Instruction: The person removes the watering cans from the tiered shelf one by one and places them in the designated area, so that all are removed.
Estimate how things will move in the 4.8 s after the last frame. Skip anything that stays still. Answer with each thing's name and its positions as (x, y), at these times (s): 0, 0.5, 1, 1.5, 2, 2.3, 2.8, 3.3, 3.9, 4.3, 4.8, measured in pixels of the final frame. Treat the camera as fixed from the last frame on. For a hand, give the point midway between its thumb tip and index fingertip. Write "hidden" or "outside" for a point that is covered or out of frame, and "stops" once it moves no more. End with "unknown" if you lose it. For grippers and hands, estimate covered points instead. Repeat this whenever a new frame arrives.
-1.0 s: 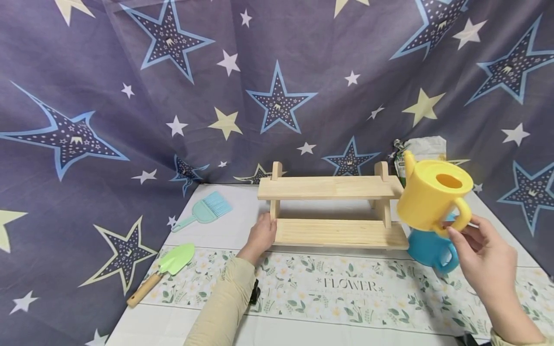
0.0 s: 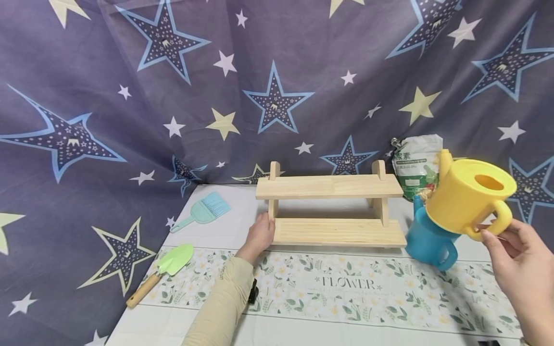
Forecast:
yellow watering can: (469, 197) (486, 201) (489, 201) (499, 203) (512, 206) (517, 211) (513, 220) (507, 224) (497, 232) (488, 237) (483, 240)
right hand: (485, 220) (498, 223) (502, 223) (512, 224) (519, 231) (521, 237) (520, 243) (517, 246) (510, 253) (502, 261) (495, 266)

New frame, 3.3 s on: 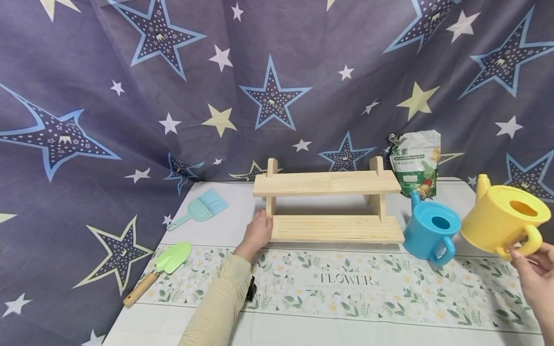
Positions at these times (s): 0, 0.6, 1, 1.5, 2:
yellow watering can: (505, 220) (494, 227) (486, 233) (480, 235) (482, 237)
right hand: (514, 242) (506, 249) (499, 257) (492, 261) (488, 263)

